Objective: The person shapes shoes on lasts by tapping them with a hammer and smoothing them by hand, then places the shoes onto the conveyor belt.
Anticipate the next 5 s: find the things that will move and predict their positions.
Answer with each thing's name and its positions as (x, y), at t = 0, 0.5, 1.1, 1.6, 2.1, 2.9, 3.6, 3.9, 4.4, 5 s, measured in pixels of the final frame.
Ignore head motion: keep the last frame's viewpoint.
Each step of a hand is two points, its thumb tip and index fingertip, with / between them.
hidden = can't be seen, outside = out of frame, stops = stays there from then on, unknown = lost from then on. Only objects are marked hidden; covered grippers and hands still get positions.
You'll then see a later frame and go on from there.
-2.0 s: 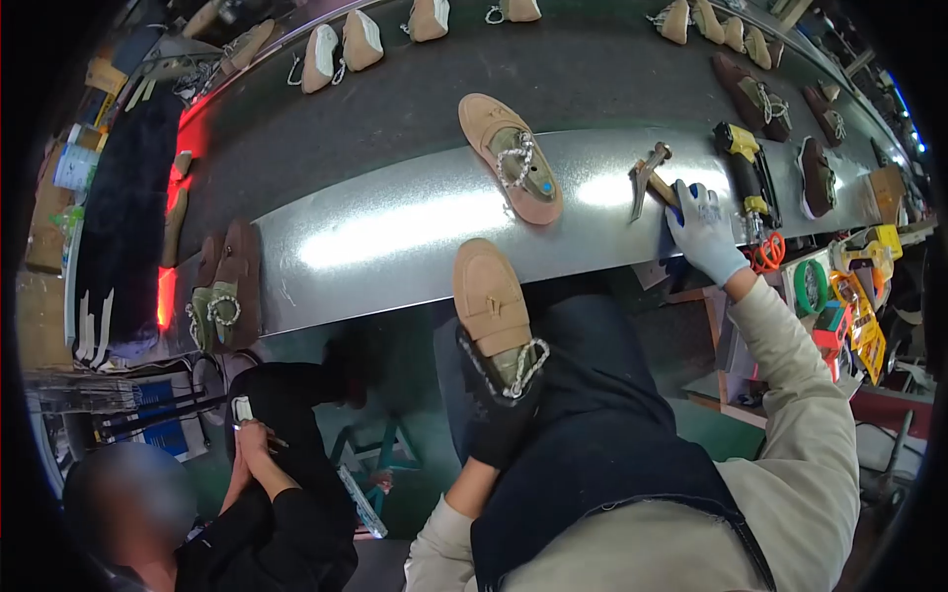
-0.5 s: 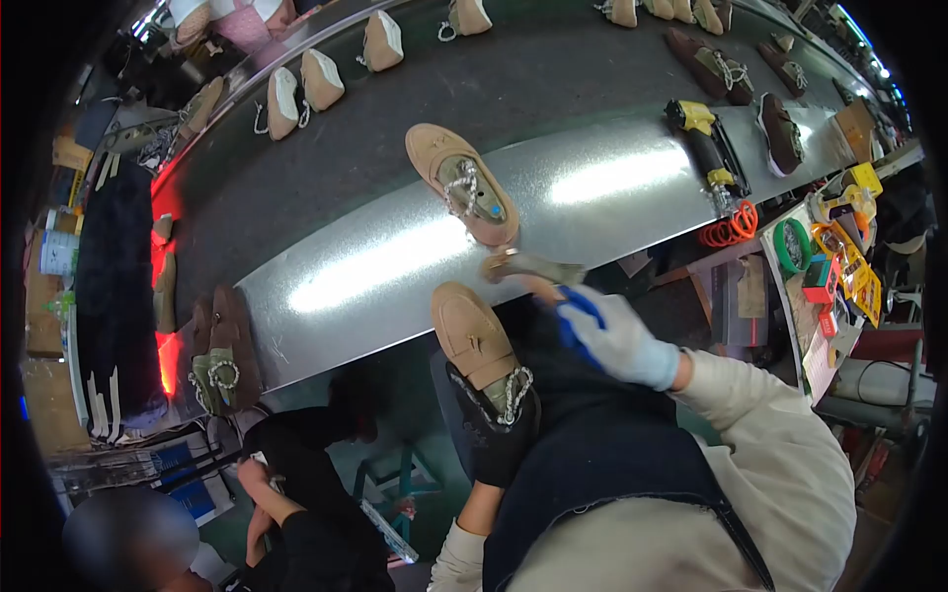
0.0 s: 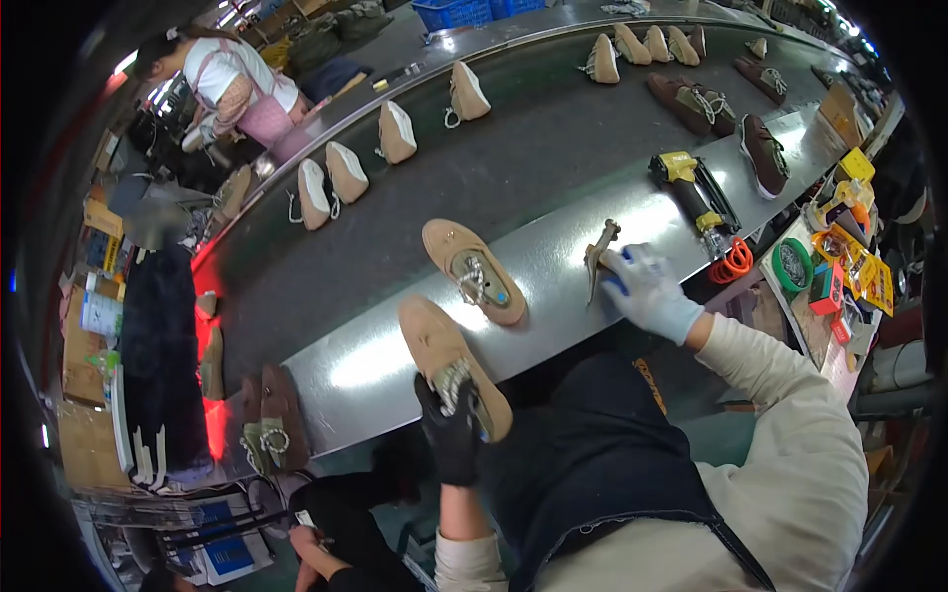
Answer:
tan loafer on last: (450, 364) (433, 234) (466, 158) stops
tan loafer on last: (474, 272) (473, 212) (503, 150) stops
tan loafer on last: (467, 92) (467, 92) (466, 95) (496, 79) stops
tan loafer on last: (396, 132) (396, 132) (396, 132) (422, 124) (397, 162) (394, 325) (394, 325) (394, 325) (394, 325) (383, 331)
tan loafer on last: hidden hidden (298, 175) (298, 175) (298, 175) (298, 175) (301, 187) (288, 201) (456, 309) (446, 306)
left hand: (470, 372)/(431, 357) (446, 258)/(418, 244) (414, 231)/(394, 217) (429, 138)/(409, 135) (392, 160)/(360, 156) (301, 214)/(299, 221) (287, 203)/(283, 213) (282, 227)/(260, 223) (464, 370)/(448, 341) (391, 361)/(362, 346)
right hand: (583, 292)/(591, 253) (466, 247)/(491, 220) (474, 105)/(483, 91) (481, 95)/(490, 99) (451, 128)/(455, 120) (606, 293)/(599, 257) (590, 286)/(588, 266) (583, 279)/(576, 244) (530, 334)/(529, 286) (466, 363)/(491, 302)

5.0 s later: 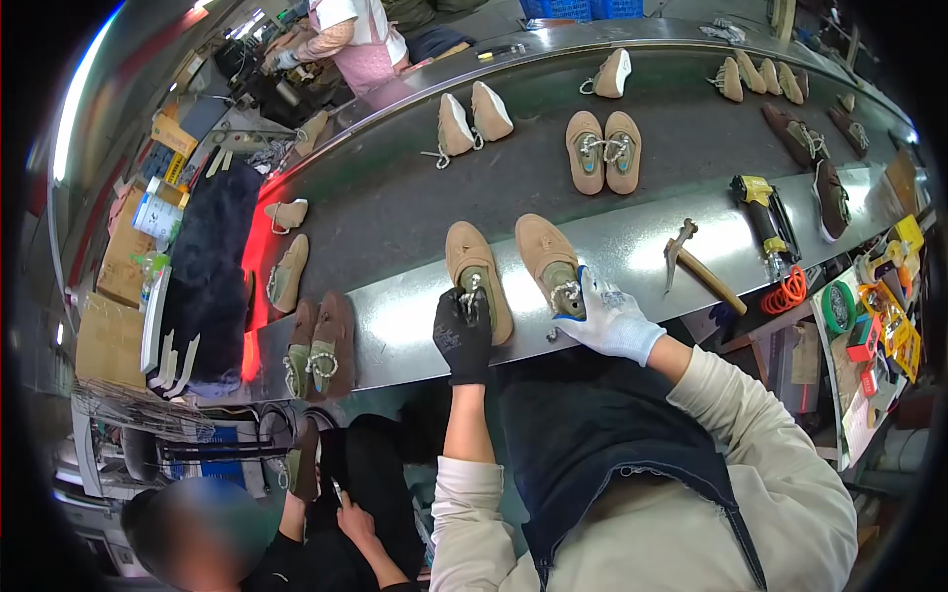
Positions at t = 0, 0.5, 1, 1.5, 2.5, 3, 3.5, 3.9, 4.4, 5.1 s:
wooden-handled hammer: (699, 271) (699, 271) (699, 271) (699, 271) (699, 271) (699, 271) (699, 271) (696, 271) (681, 294) (638, 270)
tan loafer on last: (477, 281) (507, 299) (536, 344) (530, 331) (540, 332) (501, 281) stops
tan loafer on last: (552, 266) (560, 286) (587, 320) (576, 304) (597, 308) (600, 323) (622, 368) stops
left hand: (485, 309)/(459, 289) (543, 346)/(498, 320) (580, 389)/(537, 358) (566, 388)/(529, 353) (536, 356)/(532, 320) (538, 375)/(524, 349) (611, 369)/(617, 360) (609, 375)/(623, 370) (607, 375)/(620, 371) (584, 374)/(610, 363)
right hand: (560, 323)/(589, 273) (570, 349)/(600, 294) (595, 394)/(616, 327) (603, 373)/(611, 316) (617, 326)/(606, 280) (635, 360)/(626, 322) (690, 335)/(703, 290) (695, 285)/(690, 275) (658, 338)/(644, 333) (653, 292)/(653, 284)

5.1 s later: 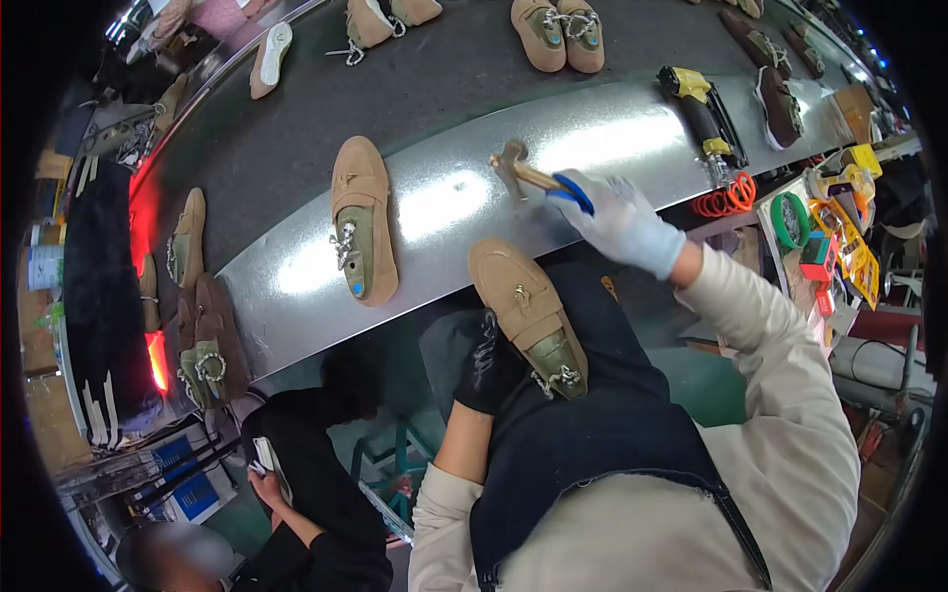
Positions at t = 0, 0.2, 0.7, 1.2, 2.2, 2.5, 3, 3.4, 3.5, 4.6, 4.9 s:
wooden-handled hammer: (542, 181) (549, 173) (560, 174) stops
tan loafer on last: (363, 221) (363, 221) (363, 221) (373, 222) (418, 289) (432, 300) (430, 308) (405, 300) (402, 300) (400, 50) (400, 50)
tan loafer on last: (527, 317) (527, 315) (525, 309) (515, 294) (476, 259) (486, 265) (485, 272) (470, 254) (467, 253) (450, 41) (450, 41)
right hand: (564, 212)/(563, 199) (570, 236)/(571, 194) (548, 367)/(560, 298) (541, 367)/(559, 277) (497, 332)/(510, 253) (540, 296)/(511, 243) (533, 294)/(508, 245) (505, 271)/(478, 213) (503, 277)/(473, 216) (491, 147)/(495, 103) (556, 210)/(549, 163)

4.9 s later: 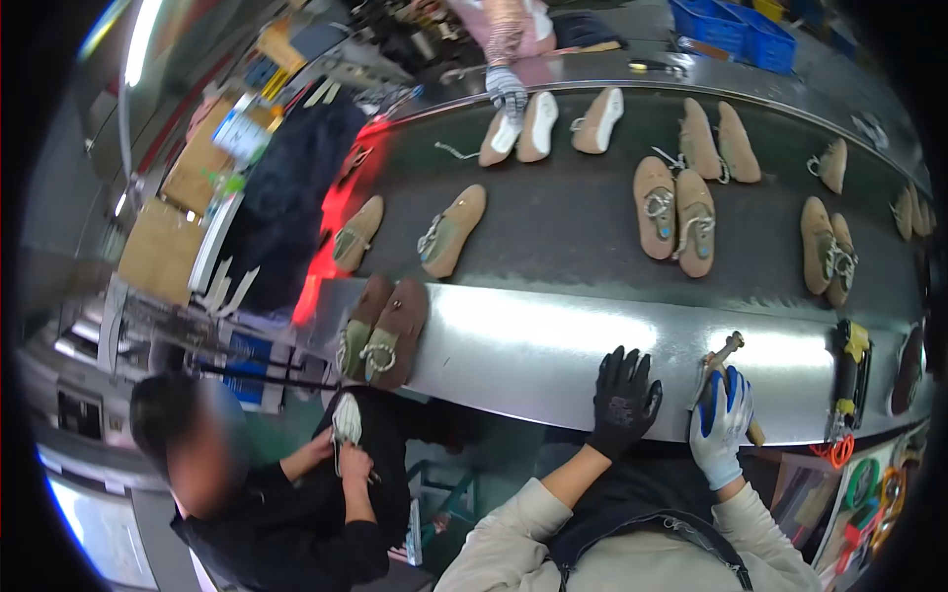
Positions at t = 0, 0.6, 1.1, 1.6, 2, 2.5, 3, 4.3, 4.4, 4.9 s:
left hand: (654, 387)/(647, 359) (652, 386)/(642, 359) (648, 388)/(638, 360) (641, 385)/(632, 358) (637, 383)/(627, 356) unknown

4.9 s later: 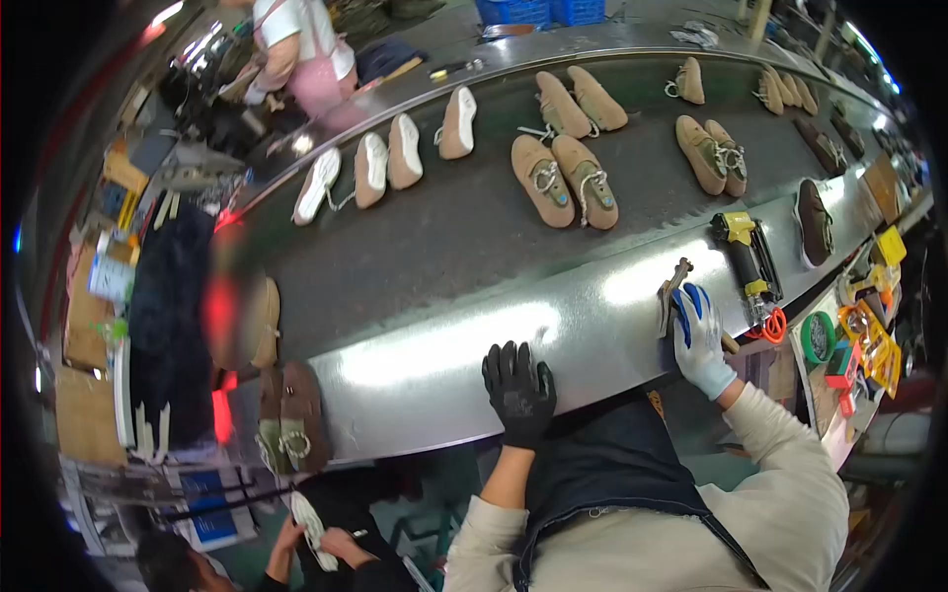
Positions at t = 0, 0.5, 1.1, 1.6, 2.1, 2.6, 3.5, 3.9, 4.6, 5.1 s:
tan loafer on last: (595, 98) (595, 98) (597, 98) (617, 95) stops
tan loafer on last: (561, 105) (560, 105) (563, 87) (563, 90) (558, 89) (543, 103) (561, 299) (580, 331) (580, 331) (577, 322)
tan loafer on last: (458, 123) (458, 123) (458, 123) (458, 123) (473, 122) (452, 162) (446, 343) stops
tan loafer on last: (370, 170) (370, 170) (370, 170) (370, 170) (370, 170) (370, 170) (370, 170) (405, 149) (514, 331) (526, 336)
left hand: (545, 369)/(530, 346) (547, 363)/(538, 338) (543, 354)/(533, 333) (494, 237)/(485, 224) (496, 131)/(472, 118) (441, 147)/(412, 146) (391, 232)/(370, 218) (415, 162)/(391, 167) (539, 383)/(540, 352) (636, 423)/(612, 386)
right hand: (680, 315)/(678, 283) (576, 113)/(582, 106) (578, 118)/(584, 121) (529, 101)/(559, 99) (549, 99)/(582, 99) (554, 77)/(537, 90) (571, 324)/(564, 288) (557, 302)/(540, 280) (663, 333)/(644, 286) (676, 423)/(649, 394)

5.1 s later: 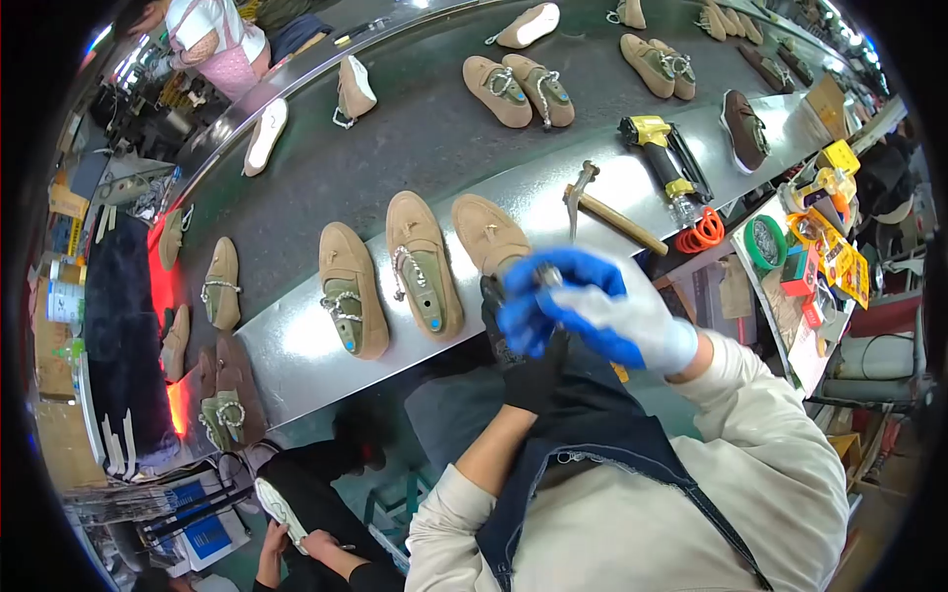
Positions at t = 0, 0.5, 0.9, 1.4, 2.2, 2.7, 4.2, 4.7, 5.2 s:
tan loafer on last: (496, 252) (523, 289) (551, 271) (524, 258) (505, 267) (514, 314) (496, 281) (485, 280) (491, 294)
tan loafer on last: (424, 265) (424, 265) (424, 265) (424, 265) (426, 254) (455, 346) (443, 317) (431, 315) (422, 282)
left hand: (565, 339)/(531, 303) (563, 357)/(522, 320) (574, 349)/(533, 313) (552, 347)/(492, 317) (462, 310)/(412, 298) (512, 385)/(453, 362) (437, 338)/(432, 296) (436, 344)/(422, 302) (466, 354)/(429, 328)
right hand: (559, 300)/(521, 273) (581, 371)/(562, 355) (568, 358)/(554, 332) (516, 317)/(507, 262) (527, 340)/(542, 277) (527, 380)/(538, 309) (527, 328)/(509, 274) (511, 320)/(496, 263) (508, 366)/(531, 294)

